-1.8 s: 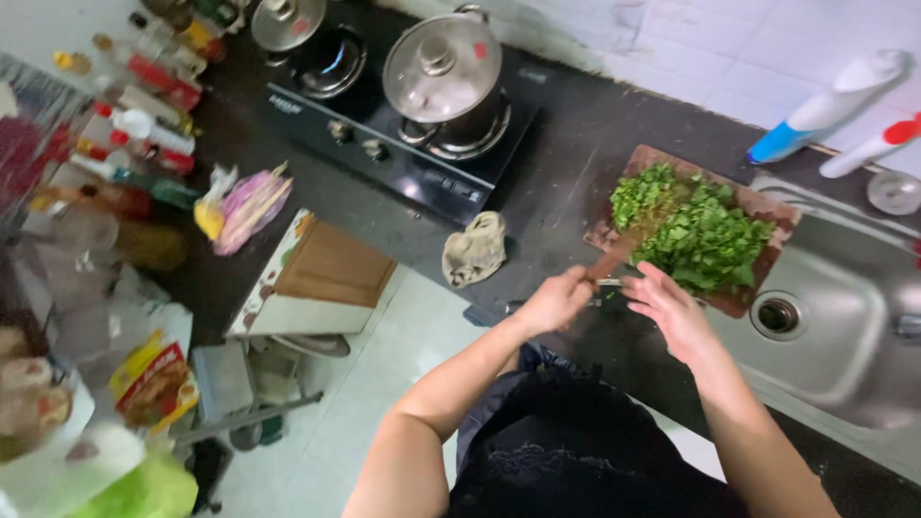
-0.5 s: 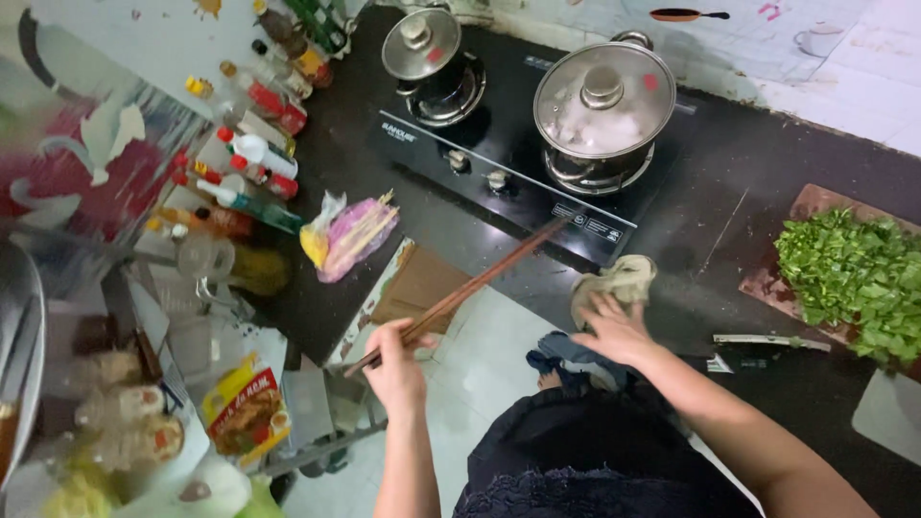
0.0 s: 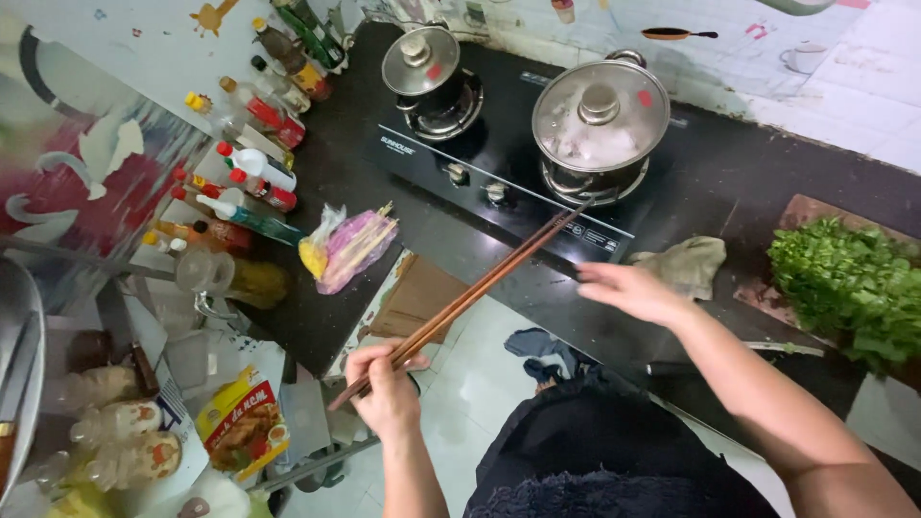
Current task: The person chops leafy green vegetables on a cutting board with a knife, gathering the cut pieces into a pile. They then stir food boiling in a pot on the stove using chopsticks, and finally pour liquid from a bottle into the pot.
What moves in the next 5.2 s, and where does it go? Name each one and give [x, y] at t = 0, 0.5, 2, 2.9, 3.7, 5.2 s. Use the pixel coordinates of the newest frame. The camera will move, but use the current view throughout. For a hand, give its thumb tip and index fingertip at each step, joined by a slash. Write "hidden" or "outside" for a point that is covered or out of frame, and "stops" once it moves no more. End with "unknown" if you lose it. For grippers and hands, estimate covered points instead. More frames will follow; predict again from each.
long brown wooden chopsticks: [460, 304] [529, 286] [401, 298] [581, 196] [584, 157] [516, 156]
large glass pot lid with steel knob: [600, 115] [600, 115] [593, 77] [649, 291] [650, 289] [658, 296]
left hand: [382, 355]/[385, 349] [433, 335]/[433, 318] [331, 339]/[354, 332] [573, 232]/[586, 221] [595, 161]/[594, 150] [490, 156]/[498, 153]
right hand: [587, 292]/[579, 267] [586, 246]/[569, 250] [586, 72]/[613, 48] [658, 288]/[675, 288] [661, 288]/[679, 288] [675, 297]/[691, 284]

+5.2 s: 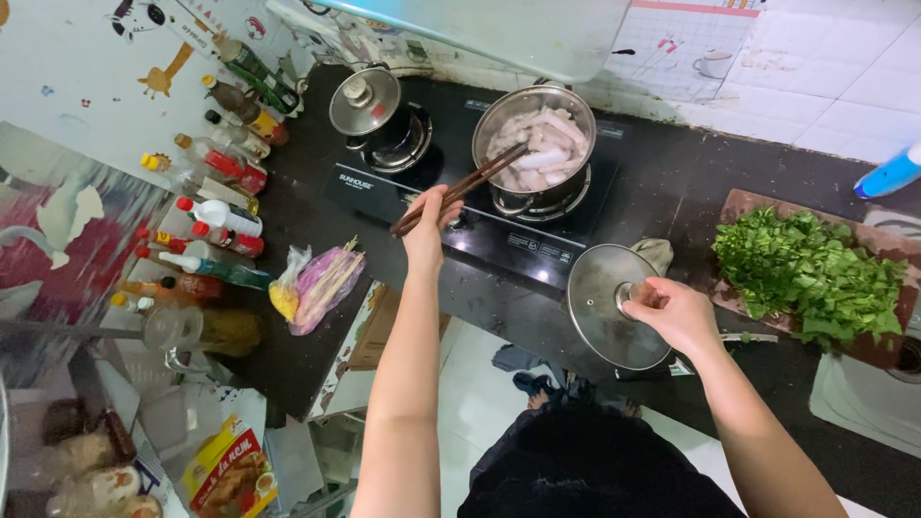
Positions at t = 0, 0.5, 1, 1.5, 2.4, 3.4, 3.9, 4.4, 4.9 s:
long brown wooden chopsticks: [460, 189] [487, 169] [539, 205] [458, 160] [480, 156] [474, 182] [465, 171] [542, 194] [470, 154]
left hand: [435, 191]/[443, 187] [487, 156]/[490, 156] [547, 229]/[550, 220] [472, 152]/[477, 148] [473, 130]/[472, 138] [450, 181]/[459, 175] [453, 154]/[461, 153] [544, 218]/[548, 211] [486, 148]/[489, 143]
right hand: [625, 309]/[641, 294] [626, 311]/[640, 301] [630, 313]/[644, 309] [629, 312]/[645, 306] [630, 314]/[644, 305] [627, 317]/[640, 312] [629, 318]/[644, 312] stops

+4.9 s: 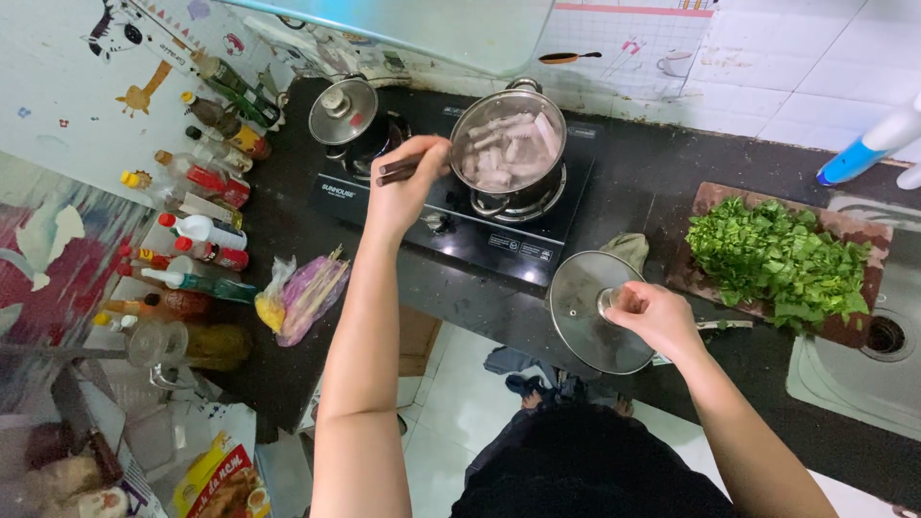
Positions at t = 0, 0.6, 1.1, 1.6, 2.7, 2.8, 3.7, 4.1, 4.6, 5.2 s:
long brown wooden chopsticks: [435, 160] [481, 174] [437, 160] [433, 182] [457, 176] [479, 174] [505, 166] [505, 172] [476, 150] [455, 167]
left hand: [449, 152]/[454, 148] [477, 177]/[479, 169] [440, 132]/[438, 143] [418, 176]/[427, 174] [460, 166]/[467, 166] [490, 179]/[493, 172] [511, 157]/[513, 153] [522, 182]/[523, 177] [480, 146]/[479, 139] [466, 166]/[467, 158]
right hand: [606, 315]/[621, 310] [597, 313]/[610, 306] [594, 314]/[606, 298] [596, 315]/[609, 290] [594, 315]/[606, 303] stops

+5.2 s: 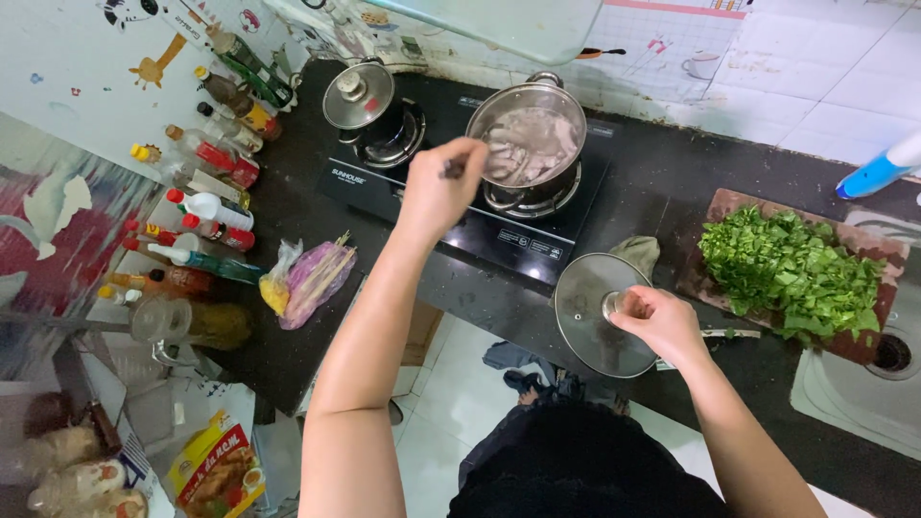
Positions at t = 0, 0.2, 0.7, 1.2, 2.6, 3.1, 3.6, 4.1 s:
long brown wooden chopsticks: [479, 160] [467, 148] [462, 180] [460, 186] [478, 162] [525, 185] [478, 176] [469, 165]
left hand: [491, 159]/[492, 151] [467, 136]/[466, 140] [449, 172]/[457, 168] [437, 181]/[446, 176] [480, 161]/[484, 155] [528, 187]/[530, 173] [482, 182]/[483, 170] [466, 162]/[470, 157]

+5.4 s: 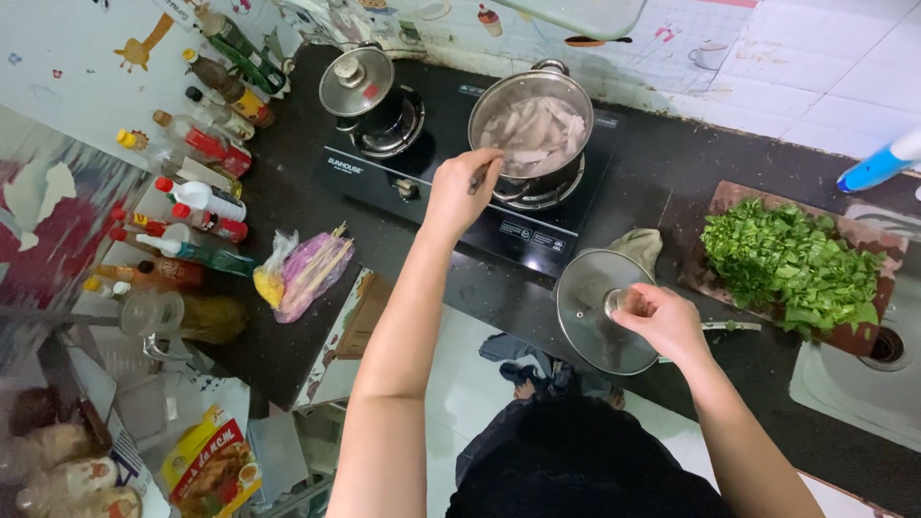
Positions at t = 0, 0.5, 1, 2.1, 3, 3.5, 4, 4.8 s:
long brown wooden chopsticks: [492, 161] [516, 145] [527, 171] [488, 164] [519, 288] [617, 300] [642, 267] hidden
large glass pot lid with steel knob: [609, 311] [615, 311] [610, 312] [620, 300] [644, 302] [650, 318] [651, 316] [593, 372]
left hand: [502, 163]/[502, 153] [522, 148]/[525, 139] [530, 164]/[533, 158] [487, 165]/[491, 158] [522, 331]/[526, 320] [593, 358]/[613, 339] [630, 312]/[641, 300] [496, 469]/[497, 439]
right hand: [615, 319]/[631, 289] [620, 318]/[638, 290] [617, 318]/[634, 288] [624, 307]/[640, 294] [634, 307]/[648, 282] [642, 330]/[654, 306] [648, 330]/[659, 296] [523, 379]/[523, 354]

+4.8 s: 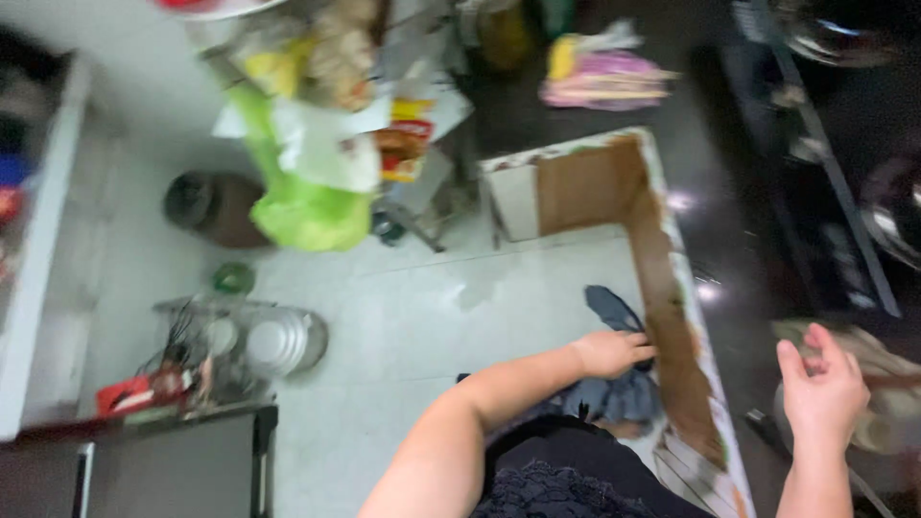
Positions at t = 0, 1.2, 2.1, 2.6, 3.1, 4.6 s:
small plastic bottle with blue cap: hidden outside outside outside outside [647, 255]
left hand: [623, 364]/[651, 351] [260, 449]/[261, 441] outside outside outside [614, 287]/[660, 239]
right hand: [779, 346]/[805, 333] [373, 316]/[386, 298] unknown

